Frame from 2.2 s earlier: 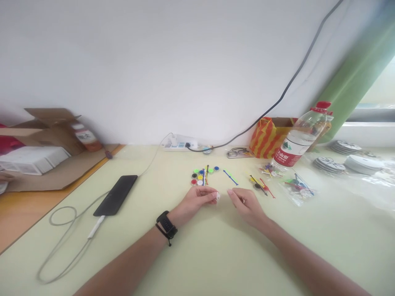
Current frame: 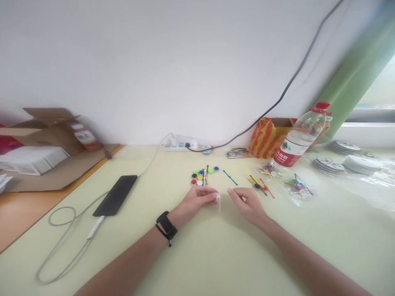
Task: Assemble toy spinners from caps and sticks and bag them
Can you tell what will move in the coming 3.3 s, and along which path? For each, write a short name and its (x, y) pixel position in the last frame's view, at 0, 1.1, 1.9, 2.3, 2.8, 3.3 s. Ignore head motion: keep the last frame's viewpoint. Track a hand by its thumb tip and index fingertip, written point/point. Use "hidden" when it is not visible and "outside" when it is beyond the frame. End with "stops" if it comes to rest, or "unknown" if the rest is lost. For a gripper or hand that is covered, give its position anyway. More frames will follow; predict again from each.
white spinner cap: (218, 197) (218, 197) (218, 197) (220, 199) (211, 189) (211, 190)
white spinner stick: (220, 203) (218, 205) (222, 197) (221, 193) (232, 194) (244, 187)
left hand: (219, 196)/(220, 195) (219, 195)/(220, 196) (218, 194)/(221, 197) (220, 194)/(223, 203) (215, 188)/(218, 198) (215, 189)/(218, 199)
right hand: (229, 191)/(239, 206) (230, 192)/(236, 204) (223, 200)/(221, 199) (227, 197)/(230, 204) (237, 199)/(239, 203) (248, 193)/(248, 194)

